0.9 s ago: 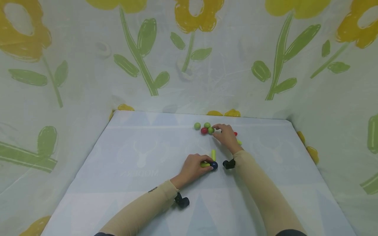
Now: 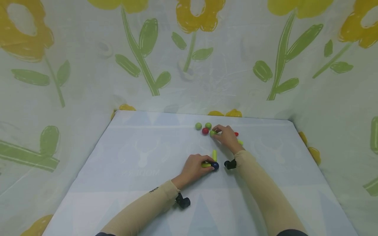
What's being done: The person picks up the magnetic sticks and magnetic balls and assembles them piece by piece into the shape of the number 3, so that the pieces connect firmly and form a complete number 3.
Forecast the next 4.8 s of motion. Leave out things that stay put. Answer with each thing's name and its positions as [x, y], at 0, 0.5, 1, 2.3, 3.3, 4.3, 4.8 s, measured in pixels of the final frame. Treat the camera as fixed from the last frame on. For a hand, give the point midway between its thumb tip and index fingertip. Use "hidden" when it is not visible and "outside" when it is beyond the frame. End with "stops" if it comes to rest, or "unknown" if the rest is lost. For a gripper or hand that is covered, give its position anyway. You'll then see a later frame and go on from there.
green magnetic ball: [213, 133] [214, 140] [215, 146] stops
right hand: [212, 134] [213, 140] [215, 146] [214, 148] [214, 147] [223, 142] [223, 143]

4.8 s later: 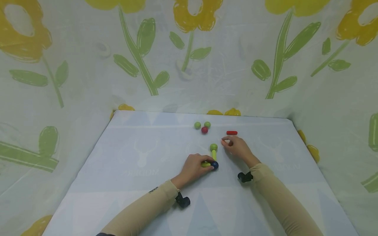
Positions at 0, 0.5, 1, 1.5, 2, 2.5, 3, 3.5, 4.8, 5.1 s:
orange magnetic stick: [225, 142] [224, 142] [220, 138] [216, 136] [214, 138] stops
right hand: [222, 142] [221, 143] [218, 137] [214, 135] [213, 137] [212, 138] [213, 138] [214, 138] [215, 132] [213, 129]

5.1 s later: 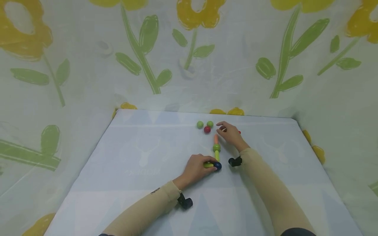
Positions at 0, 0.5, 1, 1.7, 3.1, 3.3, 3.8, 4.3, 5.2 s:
green magnetic ball: [210, 124] [210, 124] [208, 124] [208, 123] [217, 129] [218, 130] [216, 133] [216, 134] [219, 134]
right hand: [216, 128] [213, 125] [209, 125] [208, 125] [217, 128] [217, 128] [216, 132] [217, 132] [220, 134]

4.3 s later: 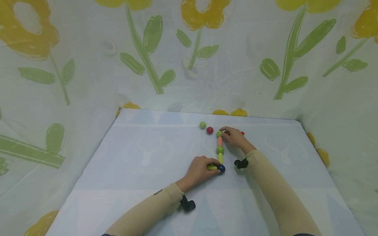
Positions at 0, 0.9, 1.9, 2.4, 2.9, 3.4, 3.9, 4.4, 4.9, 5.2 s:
yellow-green magnetic stick: hidden hidden [241, 142] [242, 141] [242, 142] [239, 139] [229, 135] [218, 133] [214, 135] [214, 135]
right hand: [220, 133] [222, 134] [238, 137] [242, 143] [241, 143] [239, 141] [229, 135] [217, 133] [213, 136] [213, 137]

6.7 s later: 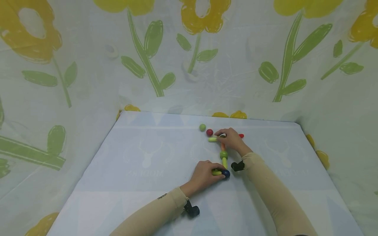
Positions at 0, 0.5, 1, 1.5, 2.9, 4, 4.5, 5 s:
left hand: [225, 174] [225, 174] [225, 174] [224, 174] [199, 143] [205, 133] [208, 133] [209, 133]

